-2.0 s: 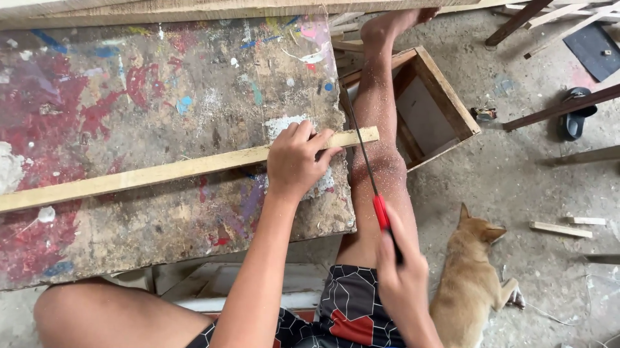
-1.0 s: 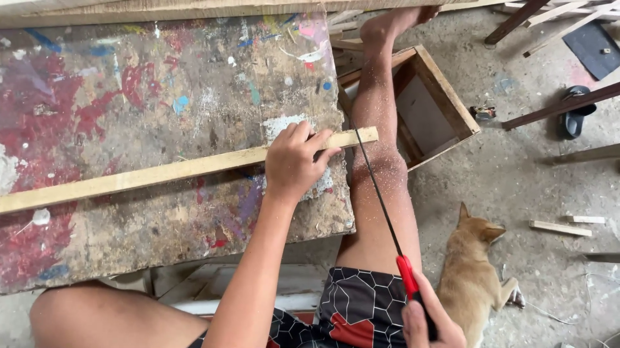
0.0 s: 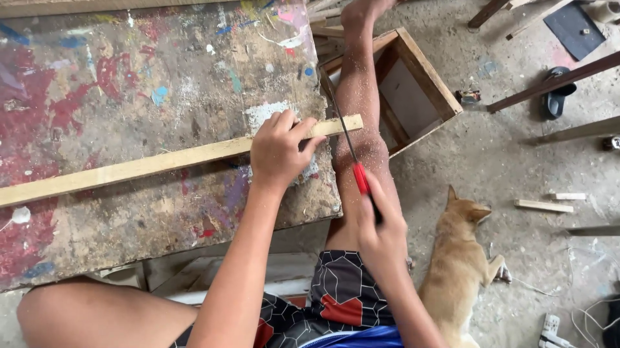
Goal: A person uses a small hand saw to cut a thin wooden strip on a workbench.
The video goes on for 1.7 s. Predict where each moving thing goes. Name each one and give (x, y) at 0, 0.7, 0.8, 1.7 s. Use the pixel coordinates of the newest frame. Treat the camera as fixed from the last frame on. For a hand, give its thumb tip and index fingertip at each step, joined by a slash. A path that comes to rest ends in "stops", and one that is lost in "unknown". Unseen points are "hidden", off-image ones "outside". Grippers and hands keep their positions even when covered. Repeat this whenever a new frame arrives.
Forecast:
small hand saw with red and black handle: (358, 169) (369, 196) (351, 155) (343, 128)
long thin wooden strip: (182, 159) (173, 161) (167, 162) (162, 165)
right hand: (363, 196)/(364, 168) (376, 231)/(374, 197) (354, 182)/(354, 154) (349, 153)/(348, 126)

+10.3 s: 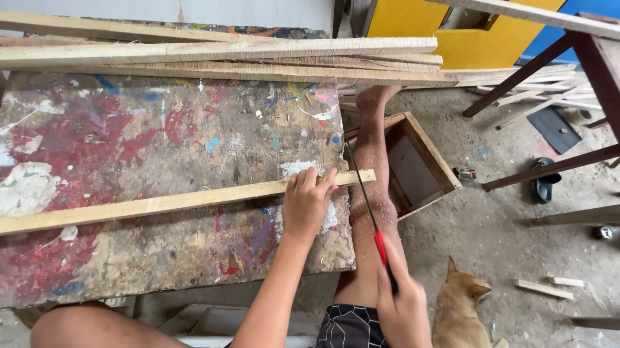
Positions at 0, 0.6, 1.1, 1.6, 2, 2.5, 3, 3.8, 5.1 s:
small hand saw with red and black handle: (379, 237) (385, 236) (395, 299) (368, 219) (382, 283) (367, 215) (365, 214) (381, 248) (374, 253)
long thin wooden strip: (188, 200) (200, 205) (200, 200) (195, 202) (190, 200) (186, 197) (187, 189) (200, 191) (202, 192)
left hand: (334, 186)/(334, 168) (350, 193)/(333, 181) (348, 189)/(331, 171) (349, 189)/(329, 172) (345, 187)/(327, 179) (352, 198)/(333, 179) (354, 197)/(333, 178) (347, 187)/(332, 169) (347, 185)/(333, 167)
right hand: (381, 265)/(379, 235) (385, 272)/(388, 238) (392, 277)/(387, 264) (367, 246)/(369, 218) (366, 258)/(371, 229) (365, 241)/(370, 212) (362, 238)/(370, 210) (380, 280)/(382, 249) (374, 282)/(379, 252)

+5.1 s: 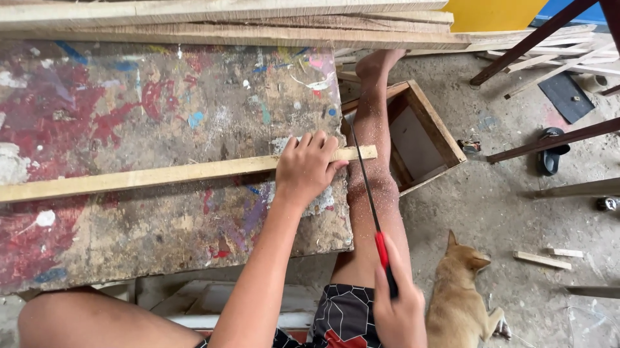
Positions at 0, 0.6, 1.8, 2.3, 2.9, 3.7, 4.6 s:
small hand saw with red and black handle: (380, 238) (365, 174) (395, 280) (367, 178) (373, 201) (373, 204) (364, 172)
left hand: (349, 161)/(334, 142) (351, 162)/(328, 154) (348, 158)/(332, 139) (349, 159)/(329, 149) (352, 159)/(332, 143) stops
right hand: (378, 265)/(383, 233) (364, 202)/(368, 169) (395, 306)/(397, 275) (367, 207)/(370, 176) (372, 230)/(376, 200) (374, 232)/(378, 201) (364, 201)/(369, 172)

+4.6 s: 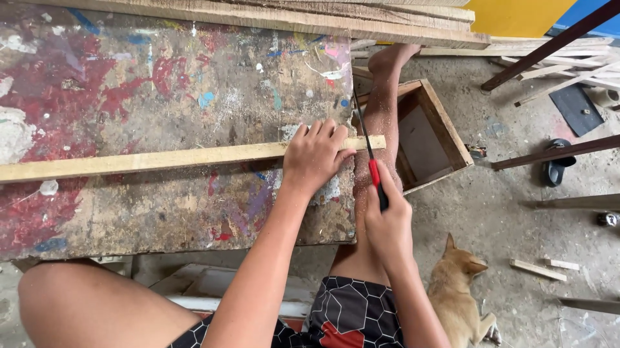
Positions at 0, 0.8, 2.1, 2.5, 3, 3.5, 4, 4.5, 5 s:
small hand saw with red and black handle: (373, 165) (377, 180) (418, 244) (431, 243) (398, 226) (402, 229) (411, 233) (390, 228) (371, 191)
left hand: (359, 151)/(342, 132) (357, 153)/(341, 138) (356, 154)/(342, 132) (354, 151)/(340, 135) (345, 147)/(335, 127) (345, 150)/(335, 117) (346, 140)/(338, 124) (350, 160)/(340, 141) (348, 159)/(337, 144)
right hand: (371, 194)/(378, 166) (375, 209)/(381, 179) (410, 274)/(422, 246) (413, 270)/(427, 243) (409, 259)/(422, 225) (405, 255)/(418, 226) (401, 260)/(415, 229) (389, 261)/(396, 227) (366, 217)/(376, 189)

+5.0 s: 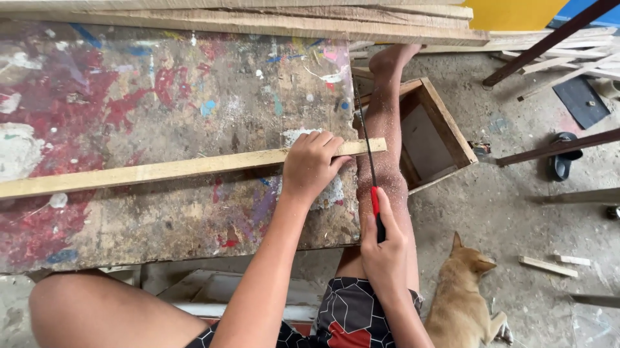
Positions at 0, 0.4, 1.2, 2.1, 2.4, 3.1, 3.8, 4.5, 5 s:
small hand saw with red and black handle: (375, 192) (396, 257) (395, 256) (397, 261) (376, 178) (378, 200) (415, 192) (390, 251) (378, 184)
left hand: (351, 161)/(340, 147) (350, 158)/(340, 143) (348, 155)/(337, 141) (348, 156)/(337, 143) (348, 157)/(337, 142) (357, 172)/(347, 156) (357, 169)/(344, 156) stops
right hand: (370, 219)/(379, 191) (395, 287)/(401, 256) (395, 286)/(401, 252) (397, 287)/(400, 255) (372, 201)/(377, 171) (373, 225)/(383, 200) (398, 217)/(416, 198) (388, 282)/(396, 253) (374, 208)/(381, 187)

